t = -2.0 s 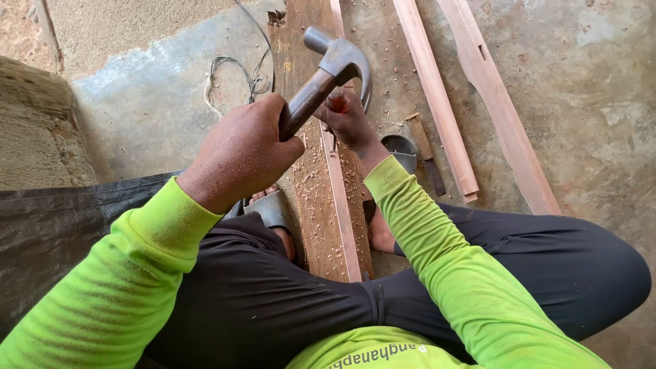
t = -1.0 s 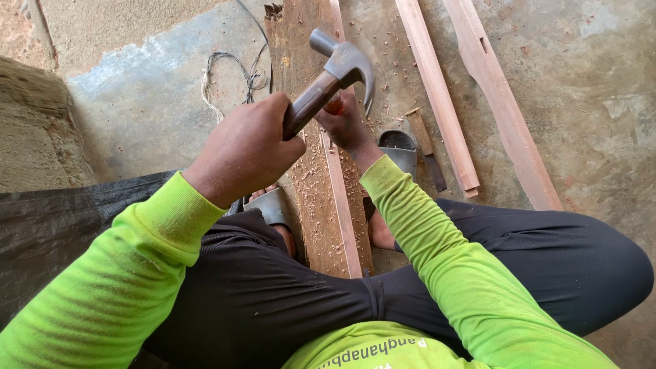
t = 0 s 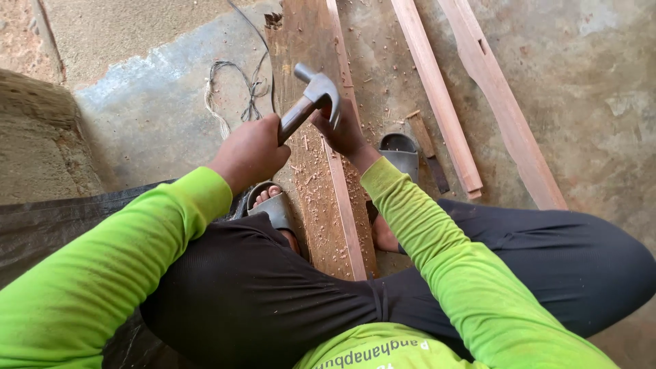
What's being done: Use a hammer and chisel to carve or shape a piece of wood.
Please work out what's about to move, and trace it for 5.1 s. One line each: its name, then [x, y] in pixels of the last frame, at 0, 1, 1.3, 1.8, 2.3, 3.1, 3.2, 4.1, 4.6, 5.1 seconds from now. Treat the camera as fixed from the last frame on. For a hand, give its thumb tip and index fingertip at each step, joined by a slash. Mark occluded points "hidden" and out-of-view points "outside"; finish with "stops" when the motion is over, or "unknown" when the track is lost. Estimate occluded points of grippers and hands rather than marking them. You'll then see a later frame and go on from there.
claw hammer with dark wooden handle: [304, 107] [296, 100] [292, 101] [294, 101] [308, 99] [299, 101] [300, 95] [296, 97] [304, 100] [310, 102]
chisel with orange-red handle: hidden [338, 103] [332, 118] [328, 120] [329, 110] [334, 121] [335, 120] [326, 114] [326, 111] [330, 111]
left hand: [283, 149]/[274, 141] [273, 144]/[261, 134] [272, 146]/[259, 136] [272, 147]/[259, 135] [283, 142]/[272, 129] [274, 143]/[263, 130] [275, 142]/[264, 128] [272, 143]/[261, 131] [278, 143]/[268, 130] [283, 141]/[274, 127]
right hand: [313, 111]/[323, 115] [320, 84]/[326, 92] [312, 103]/[316, 107] [307, 106]/[318, 113] [311, 110]/[317, 108] [312, 110]/[322, 110] [314, 108]/[328, 112] [305, 108]/[322, 114] [308, 110]/[317, 110] [307, 105]/[313, 104]

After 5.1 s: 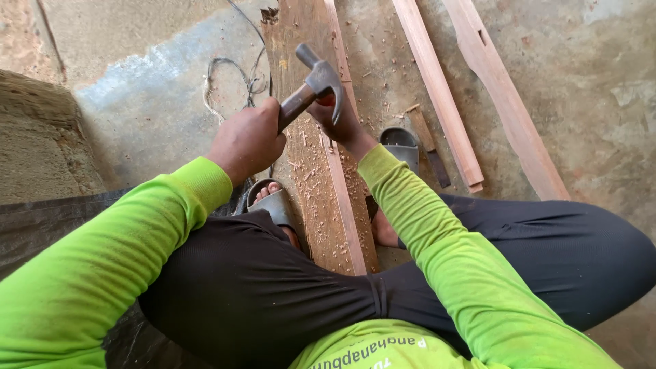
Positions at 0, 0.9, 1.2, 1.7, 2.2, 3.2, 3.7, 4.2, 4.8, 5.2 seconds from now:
claw hammer with dark wooden handle: [305, 95] [289, 81] [290, 83] [306, 99] [295, 84] [293, 90] [292, 89] [304, 101] [306, 99] [300, 91]
left hand: [280, 136]/[270, 122] [268, 128]/[256, 116] [269, 130]/[258, 118] [278, 138]/[269, 126] [278, 124]/[265, 114] [270, 137]/[258, 124] [269, 137]/[258, 123] [276, 139]/[267, 127] stops
right hand: [303, 100]/[310, 98] [305, 99]/[324, 104] [304, 102]/[322, 108] [306, 108]/[312, 105] [306, 105]/[322, 107] [306, 100]/[319, 109] [304, 100]/[318, 110] [303, 102]/[314, 107] [303, 99]/[313, 104] [315, 95]/[322, 97]

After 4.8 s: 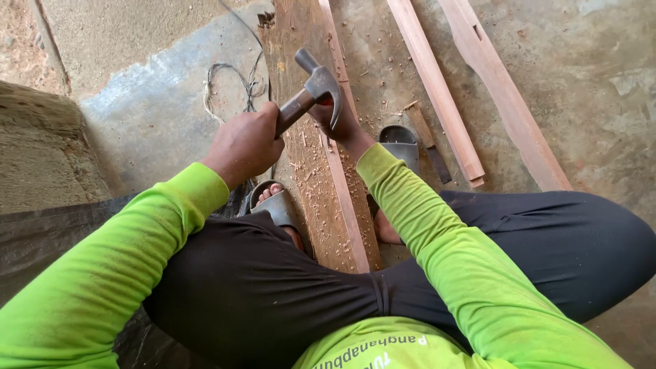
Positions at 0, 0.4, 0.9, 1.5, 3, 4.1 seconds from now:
claw hammer with dark wooden handle: [305, 100] [299, 93] [302, 94] [303, 94] [302, 98] [301, 66]
left hand: [277, 139]/[268, 127] [275, 137]/[265, 124] [275, 140]/[264, 125] [278, 137]/[266, 121] [276, 139]/[265, 124] [284, 114]/[270, 100]

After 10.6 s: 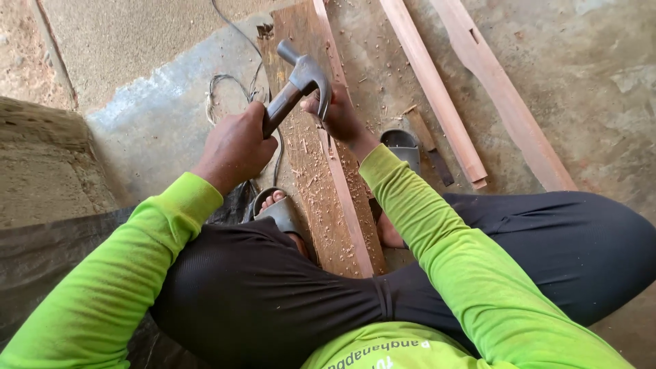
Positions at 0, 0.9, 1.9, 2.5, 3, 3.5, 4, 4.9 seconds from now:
claw hammer with dark wooden handle: [291, 93] [293, 97] [286, 96] [291, 98] [290, 100] [285, 64] [301, 101] [291, 93]
chisel with orange-red handle: [324, 113] [322, 111] [325, 126] [325, 114] [324, 114] [321, 107] [322, 121] [325, 110]
left hand: [270, 139]/[258, 126] [271, 144]/[259, 131] [267, 143]/[255, 131] [270, 143]/[258, 130] [271, 145]/[259, 132] [278, 114]/[263, 100] [278, 142]/[269, 129] [270, 140]/[257, 126]
right hand: [303, 105]/[314, 107] [303, 106]/[307, 106] [300, 109]/[309, 109] [303, 105]/[312, 107] [304, 104]/[308, 106] [299, 108]/[317, 111] [302, 117]/[302, 114] [304, 104]/[318, 112]

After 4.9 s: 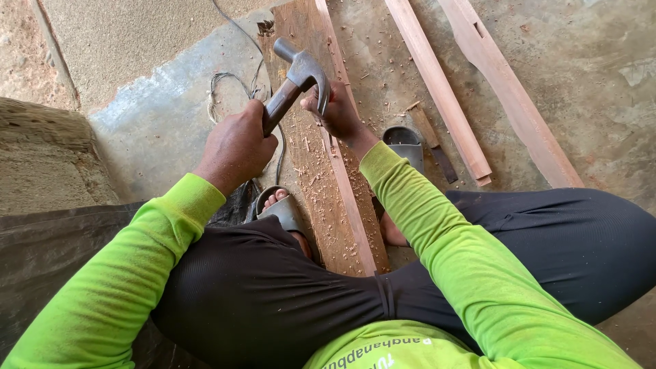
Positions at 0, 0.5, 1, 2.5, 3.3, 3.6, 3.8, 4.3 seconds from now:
claw hammer with dark wooden handle: [289, 91] [291, 82] [305, 97] [293, 94] [299, 97] [294, 89] stops
chisel with orange-red handle: [325, 108] [318, 103] [324, 103] [321, 105] [327, 126] [325, 111] stops
left hand: [269, 139]/[256, 125] [271, 132]/[258, 118] [284, 139]/[272, 126] [274, 142]/[262, 125] [274, 142]/[262, 128] [273, 137]/[261, 123] stops

